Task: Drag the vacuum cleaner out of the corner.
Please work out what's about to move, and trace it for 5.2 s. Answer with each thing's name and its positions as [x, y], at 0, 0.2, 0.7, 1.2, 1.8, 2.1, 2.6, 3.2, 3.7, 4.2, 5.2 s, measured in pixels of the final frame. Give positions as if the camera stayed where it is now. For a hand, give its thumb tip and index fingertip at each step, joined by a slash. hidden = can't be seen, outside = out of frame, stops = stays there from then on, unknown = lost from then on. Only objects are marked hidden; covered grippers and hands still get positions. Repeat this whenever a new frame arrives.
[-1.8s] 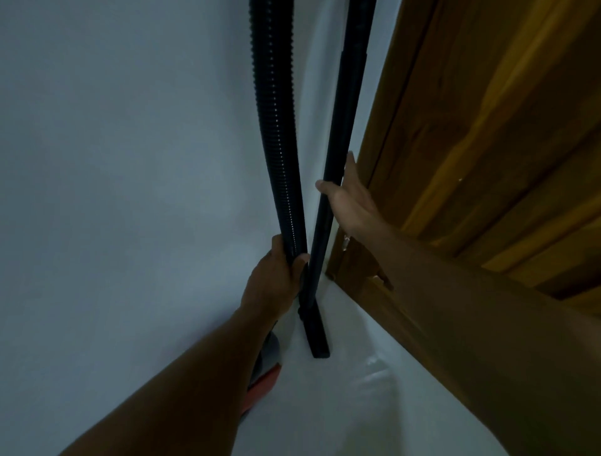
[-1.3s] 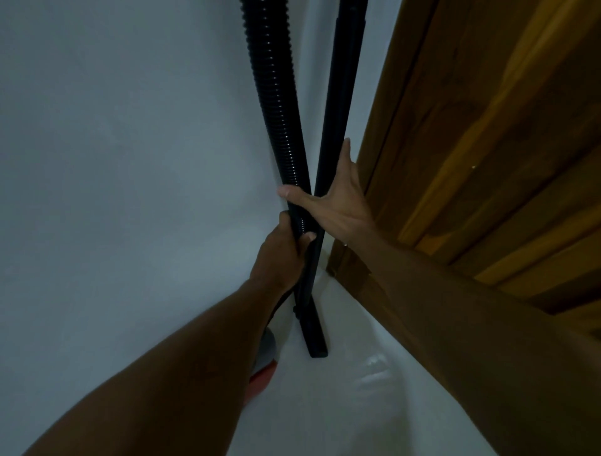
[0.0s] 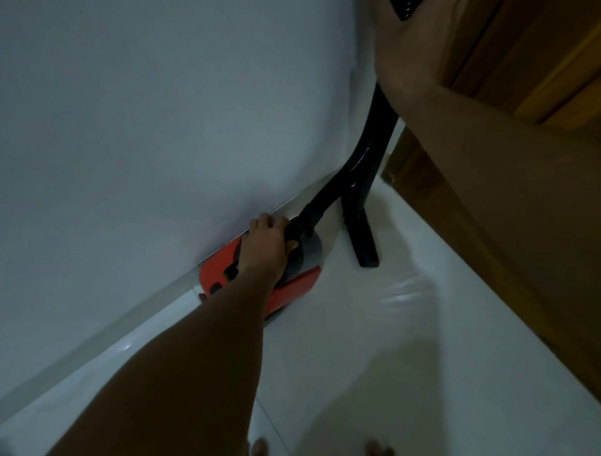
red canister vacuum cleaner with black hose and wand: hidden hidden hidden hidden [253, 323] outside hidden hidden hidden hidden outside

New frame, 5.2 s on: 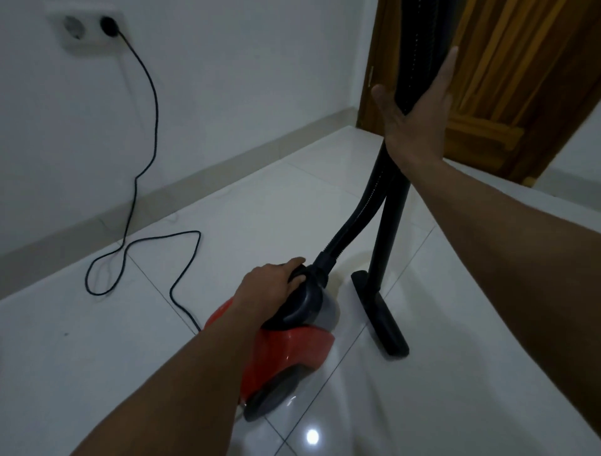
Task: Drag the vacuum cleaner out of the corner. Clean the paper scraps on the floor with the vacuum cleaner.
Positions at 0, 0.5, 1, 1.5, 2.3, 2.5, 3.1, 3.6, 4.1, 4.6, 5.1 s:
red canister vacuum cleaner with black hose and wand: [323, 264] [322, 281] [316, 294] [313, 293] [318, 286] [322, 287] [327, 282] [336, 281] [402, 169] outside outside
left hand: [301, 272]/[301, 255] [297, 282]/[296, 258] [257, 326]/[259, 287] [228, 360]/[239, 317] [237, 348]/[244, 305] [237, 350]/[243, 305] [246, 347]/[250, 298] [267, 310]/[274, 298] [391, 200]/[386, 161] [468, 47]/[458, 16] [448, 45]/outside
right hand: [380, 85]/[459, 53] [388, 109]/[491, 55] [380, 115]/[494, 57] [375, 124]/[481, 62] [377, 125]/[482, 64] [385, 127]/[488, 68] [381, 125]/[482, 64] [384, 127]/[500, 61] [396, 83]/[471, 58] outside outside

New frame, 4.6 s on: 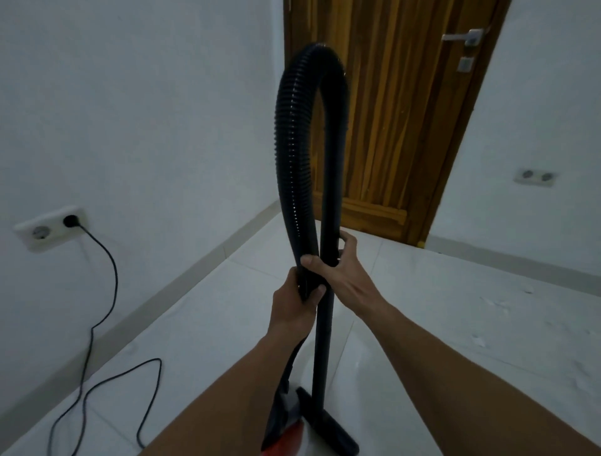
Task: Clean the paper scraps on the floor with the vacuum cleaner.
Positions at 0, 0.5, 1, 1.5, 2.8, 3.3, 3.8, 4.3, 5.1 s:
red canister vacuum cleaner with black hose and wand: [305, 240] [313, 235] [287, 246] [269, 194] [329, 244] [428, 426] outside outside outside
left hand: [321, 287]/[313, 272] [308, 299]/[313, 284] [303, 306]/[294, 292] [285, 245]/[272, 232] [289, 372]/[311, 333] [346, 324]/[362, 368] outside outside outside
right hand: [300, 257]/[331, 230] [316, 151]/[300, 161] [321, 110]/[297, 112] [348, 41]/[296, 104] [367, 129]/[358, 151] [405, 273]/[392, 304] outside outside unknown

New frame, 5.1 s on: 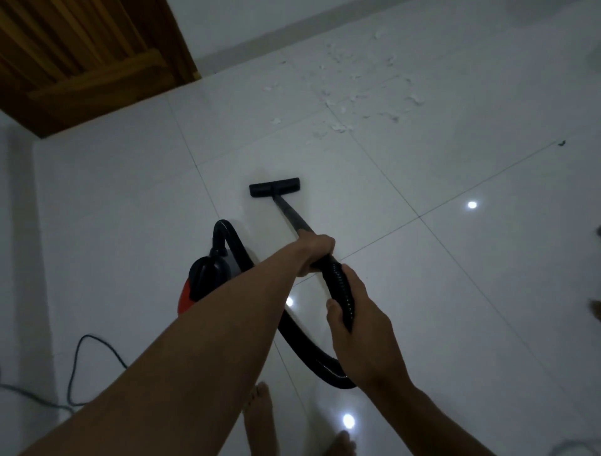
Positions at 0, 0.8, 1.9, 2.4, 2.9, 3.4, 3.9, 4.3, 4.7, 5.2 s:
red canister vacuum cleaner with black hose and wand: [333, 275] [382, 293] [413, 315] [411, 305] [404, 271] [435, 288] [419, 234] [400, 193] [389, 158] [359, 128]
left hand: [328, 248]/[309, 236] [368, 258]/[349, 247] [394, 281]/[372, 265] [394, 273]/[370, 256] [389, 244]/[364, 230] [417, 258]/[391, 242] [404, 209]/[380, 201] [386, 174]/[364, 169] [375, 144]/[356, 144] [352, 118]/[341, 117]
right hand: [329, 299]/[340, 261] [399, 342]/[411, 289] [438, 364]/[449, 318] [437, 343]/[450, 302] [423, 296]/[432, 275] [456, 316]/[461, 279] [437, 245]/[440, 217] [416, 195]/[414, 176] [403, 152]/[402, 133] [368, 117]/[369, 104]

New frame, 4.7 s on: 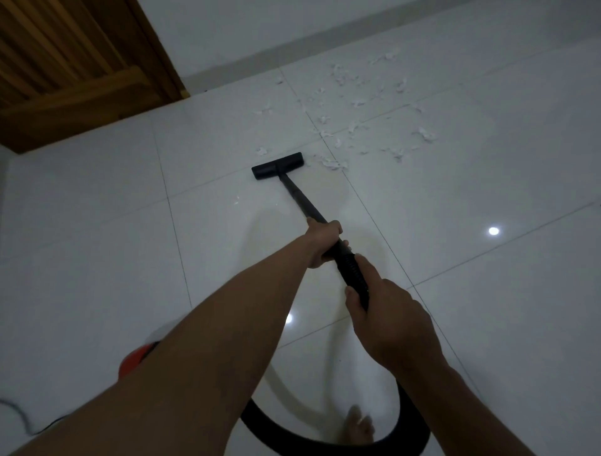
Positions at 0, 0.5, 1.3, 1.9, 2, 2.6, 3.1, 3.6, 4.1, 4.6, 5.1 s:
red canister vacuum cleaner with black hose and wand: [347, 264] [317, 208] [292, 145] [314, 141] [311, 137] [288, 102] [285, 80] [290, 66] [295, 55] [315, 48] [328, 42]
left hand: [338, 232]/[319, 221] [317, 187]/[307, 180] [294, 132]/[286, 130] [311, 127]/[300, 127] [309, 123]/[298, 123] [288, 92]/[282, 94] [286, 74]/[280, 77] [292, 59]/[285, 63] [296, 49]/[288, 53] [315, 44]/[306, 48] [326, 39]/[316, 45]
right hand: [350, 285]/[357, 249] [315, 212]/[323, 188] [282, 134]/[294, 112] [308, 136]/[316, 110] [307, 131]/[314, 112] [280, 93]/[290, 75] [278, 63]/[287, 46] [286, 47]/[291, 29] [291, 37]/[298, 20] [315, 29]/[321, 16] [331, 20]/[335, 5]

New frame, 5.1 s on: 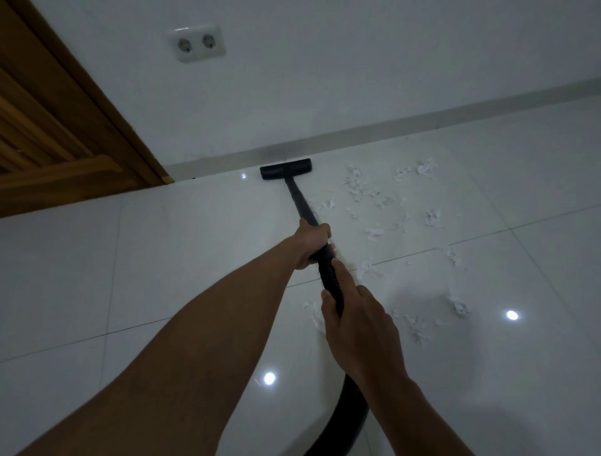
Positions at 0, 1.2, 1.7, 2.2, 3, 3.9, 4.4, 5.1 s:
red canister vacuum cleaner with black hose and wand: [326, 267] [366, 369] [383, 380] [384, 379] outside outside outside outside
left hand: [328, 235]/[315, 225] [359, 313]/[342, 295] [375, 320]/[357, 300] [377, 321]/[360, 303] [406, 391]/[383, 361] outside/[407, 428] outside outside
right hand: [327, 287]/[339, 251] [386, 439]/[398, 381] [410, 455]/[421, 395] [411, 452]/[421, 391] outside outside outside outside

